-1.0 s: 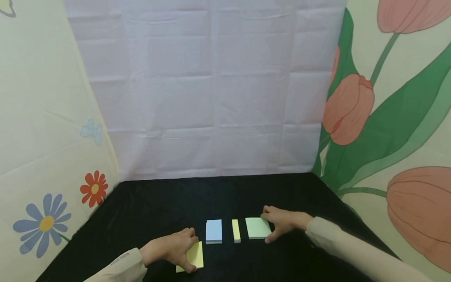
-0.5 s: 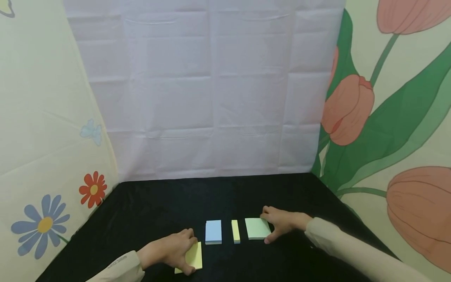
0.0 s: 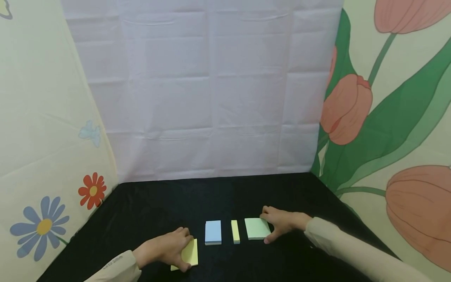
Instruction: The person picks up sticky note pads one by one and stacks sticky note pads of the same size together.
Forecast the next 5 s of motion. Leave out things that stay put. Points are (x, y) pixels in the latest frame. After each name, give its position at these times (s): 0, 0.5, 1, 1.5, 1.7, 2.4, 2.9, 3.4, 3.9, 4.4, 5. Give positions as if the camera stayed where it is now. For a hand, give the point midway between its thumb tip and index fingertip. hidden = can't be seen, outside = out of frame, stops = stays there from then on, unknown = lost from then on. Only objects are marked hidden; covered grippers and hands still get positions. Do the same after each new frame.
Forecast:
yellow square sticky note pad: (185, 254) (185, 252) (185, 250) (189, 246) (190, 245) (195, 240) (199, 235) (207, 232) (215, 230) (221, 227) (227, 227)
left hand: (201, 256) (202, 254) (202, 250) (205, 247) (206, 246) (210, 241) (215, 236) (224, 232) (232, 230) (237, 228) (243, 229)

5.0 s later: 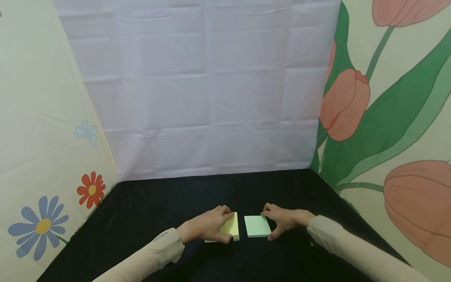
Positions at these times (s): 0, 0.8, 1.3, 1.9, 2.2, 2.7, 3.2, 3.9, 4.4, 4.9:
yellow square sticky note pad: (227, 225) (239, 224) (242, 224) (247, 224) (248, 223) (251, 223) (256, 224) stops
left hand: (243, 226) (254, 226) (257, 227) (262, 228) (264, 227) (266, 227) (271, 227) stops

